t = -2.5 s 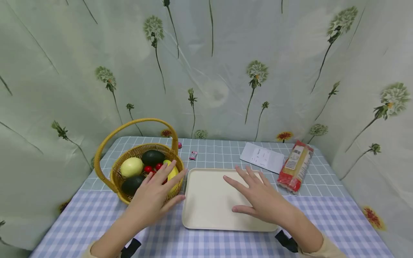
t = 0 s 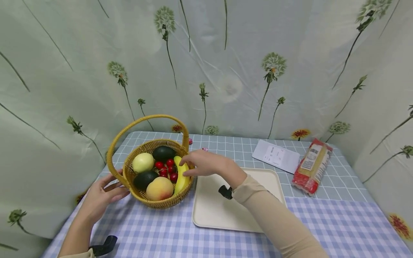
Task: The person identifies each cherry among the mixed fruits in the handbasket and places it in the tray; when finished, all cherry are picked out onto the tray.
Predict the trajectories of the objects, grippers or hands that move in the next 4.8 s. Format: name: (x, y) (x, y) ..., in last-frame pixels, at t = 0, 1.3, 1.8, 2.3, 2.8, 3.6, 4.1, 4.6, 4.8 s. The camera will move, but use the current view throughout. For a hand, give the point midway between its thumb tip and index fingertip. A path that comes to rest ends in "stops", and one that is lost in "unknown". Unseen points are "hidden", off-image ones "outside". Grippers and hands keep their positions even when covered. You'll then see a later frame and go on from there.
red cherry with stem: (172, 170) hidden hidden hidden hidden hidden (170, 171) (191, 164) (201, 163)
left hand: (123, 179) (124, 166) stops
right hand: (179, 172) (164, 171) (165, 173) (166, 176) (167, 177) (169, 178) (167, 174) (188, 169) (197, 169)

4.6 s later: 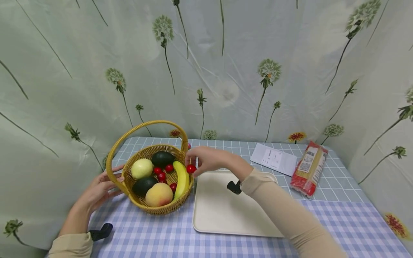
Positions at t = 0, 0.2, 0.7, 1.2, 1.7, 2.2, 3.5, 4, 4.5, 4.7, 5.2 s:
red cherry with stem: (191, 168) (200, 168) (210, 173) (210, 179) (207, 181) stops
right hand: (188, 174) (197, 174) (208, 178) (207, 184) (205, 185) (205, 183) (161, 169) (158, 171) (159, 175) (159, 175) (162, 178)

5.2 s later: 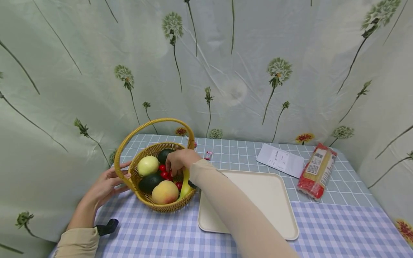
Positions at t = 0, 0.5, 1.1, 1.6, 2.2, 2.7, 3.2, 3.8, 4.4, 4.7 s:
red cherry with stem: hidden hidden hidden hidden (177, 164) (189, 163) (205, 166) (219, 172) (223, 181) (223, 181)
right hand: (168, 176) (172, 179) (172, 180) (171, 173) (173, 166) (185, 166) (201, 169) (216, 175) (220, 183) (220, 184)

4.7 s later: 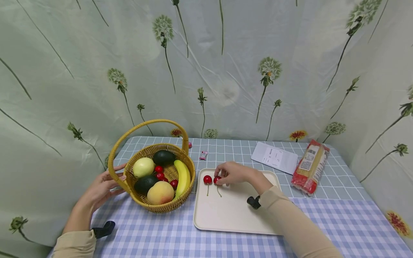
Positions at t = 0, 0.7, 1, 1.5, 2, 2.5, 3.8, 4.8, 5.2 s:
right hand: (215, 183) (215, 182) (216, 177) (207, 167) (185, 169) (165, 174) (168, 185) (172, 185) (167, 179)

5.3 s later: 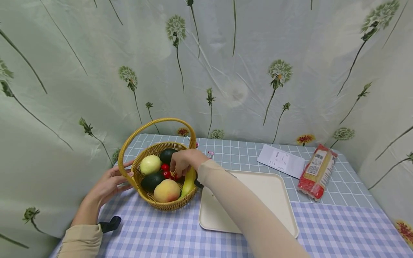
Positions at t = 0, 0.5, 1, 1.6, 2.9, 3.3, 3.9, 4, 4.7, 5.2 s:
red cherry with stem: (177, 176) (177, 177) (175, 174) (173, 171) (186, 161) (194, 158) (207, 154) (210, 155) (230, 166) (236, 180)
right hand: (173, 176) (178, 178) (174, 178) (172, 177) (182, 164) (189, 162) (203, 156) (207, 157) (227, 169) (233, 182)

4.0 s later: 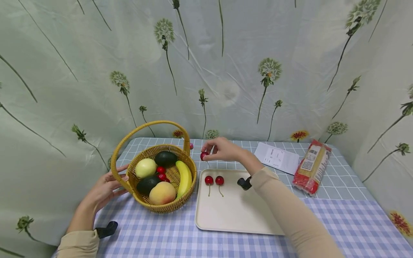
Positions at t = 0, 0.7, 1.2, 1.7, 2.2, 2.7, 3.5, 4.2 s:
red cherry with stem: (204, 156) (224, 166) (231, 179) (231, 181) (229, 182) (229, 181) (229, 181) hidden
right hand: (201, 158) (221, 168) (228, 181) (229, 182) (227, 183) (228, 182) (220, 166) (174, 171)

